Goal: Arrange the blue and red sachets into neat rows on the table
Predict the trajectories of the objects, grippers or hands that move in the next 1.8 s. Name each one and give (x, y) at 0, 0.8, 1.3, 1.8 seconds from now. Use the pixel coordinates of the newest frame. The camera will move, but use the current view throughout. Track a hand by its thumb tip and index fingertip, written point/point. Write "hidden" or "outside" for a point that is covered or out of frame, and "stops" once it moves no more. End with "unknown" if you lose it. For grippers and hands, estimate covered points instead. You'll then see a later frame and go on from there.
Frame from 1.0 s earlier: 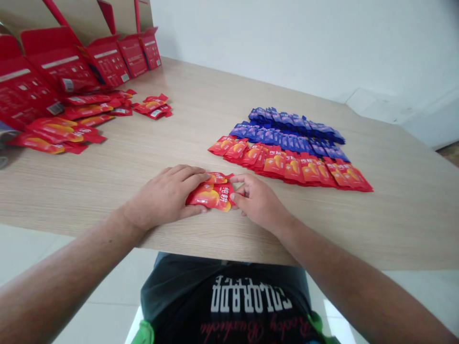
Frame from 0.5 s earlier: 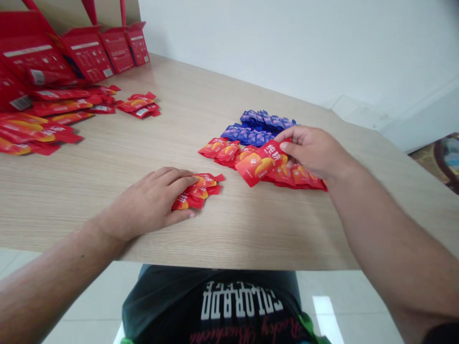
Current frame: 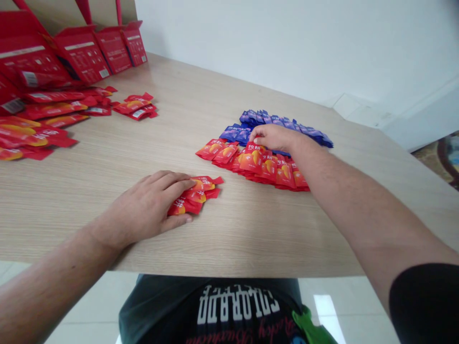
red mango sachet: (202, 184) (197, 186) (253, 201) (264, 207)
left hand: (192, 217)/(195, 187) (181, 193)/(187, 185) (214, 216)/(223, 219) (256, 205)/(247, 195)
right hand: (255, 143)/(248, 143) (276, 173)/(267, 166) (265, 213)/(252, 213) (268, 204)/(267, 218)

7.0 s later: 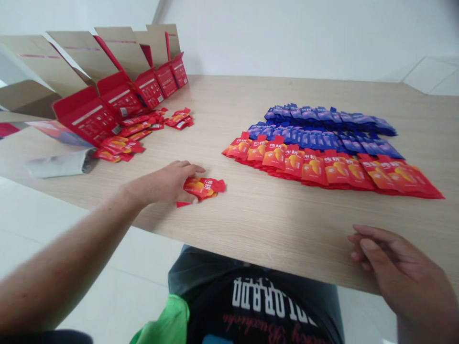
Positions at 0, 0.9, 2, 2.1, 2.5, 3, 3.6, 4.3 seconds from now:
red mango sachet: (204, 187) (269, 207) (324, 163) stops
red mango sachet: hidden hidden (272, 214) (276, 214) (306, 222) (372, 160) (357, 166) (353, 167)
left hand: (198, 200)/(204, 173) (275, 227)/(264, 203) (284, 227)/(273, 205) (281, 224)/(270, 202) (297, 230)/(292, 206) (283, 231)/(280, 206) (281, 230)/(282, 211) (281, 231)/(283, 213)
right hand: (358, 237)/(352, 229) (276, 216)/(274, 225) (348, 166)/(348, 162) (335, 194)/(330, 188) (318, 229)/(309, 229) (382, 154)/(397, 158) (356, 165)/(370, 165) (388, 187)/(387, 185)

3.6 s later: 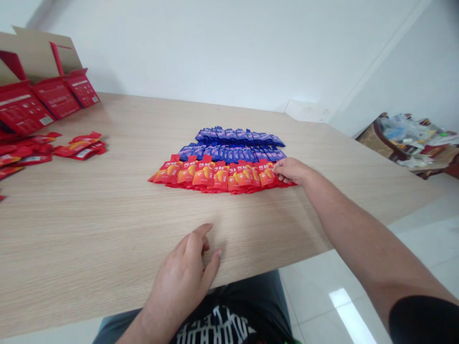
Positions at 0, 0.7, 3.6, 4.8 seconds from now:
red mango sachet: hidden hidden (98, 210) (261, 169)
left hand: (213, 249)/(211, 230) (213, 250)/(213, 232) (96, 202)/(92, 207) (207, 239)/(203, 248)
right hand: (266, 172)/(273, 171) (285, 185)/(284, 183) (279, 216)/(280, 213) (265, 165)/(269, 167)

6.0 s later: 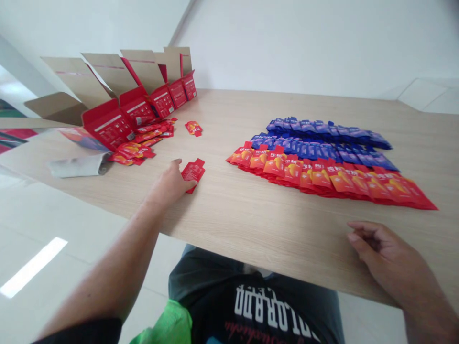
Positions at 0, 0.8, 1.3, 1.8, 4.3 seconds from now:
red mango sachet: (191, 175) (315, 202) (322, 159) (308, 169) (303, 172)
left hand: (195, 182)/(180, 161) (306, 239)/(328, 220) (285, 246)/(297, 243) (286, 247)/(297, 243) unknown
right hand: (350, 234)/(350, 228) (316, 215)/(303, 216) (328, 156)/(332, 158) (317, 169)/(320, 171) (323, 226)/(318, 221)

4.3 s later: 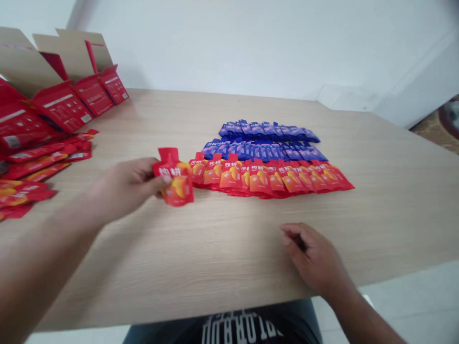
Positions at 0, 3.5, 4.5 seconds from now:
right hand: (285, 237)/(280, 231) (266, 261)/(264, 246) (183, 293)/(172, 267)

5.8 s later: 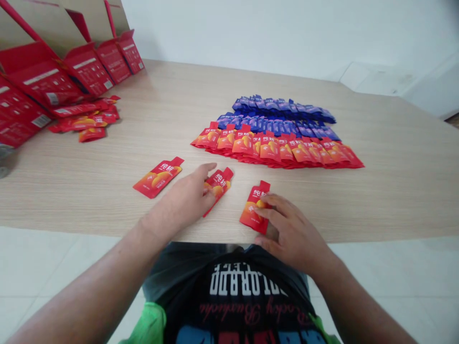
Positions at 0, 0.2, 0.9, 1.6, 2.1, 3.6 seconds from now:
red mango sachet: (257, 208) (257, 207) (252, 204) (252, 204) (253, 201) (264, 200)
red mango sachet: (217, 187) (216, 198) (234, 199) (234, 202) (236, 202) (250, 200)
red mango sachet: (158, 178) (158, 178) (158, 178) (185, 199) (218, 201) (234, 200)
left hand: (208, 191)/(215, 170) (212, 203)/(213, 184) (238, 223)/(225, 208) (191, 211)/(190, 192) (231, 220)/(224, 193) (243, 224)/(238, 198)
right hand: (258, 237)/(257, 213) (259, 232)/(256, 211) (244, 230)/(244, 199) (248, 231)/(243, 207) (248, 229)/(243, 204) (262, 223)/(259, 204)

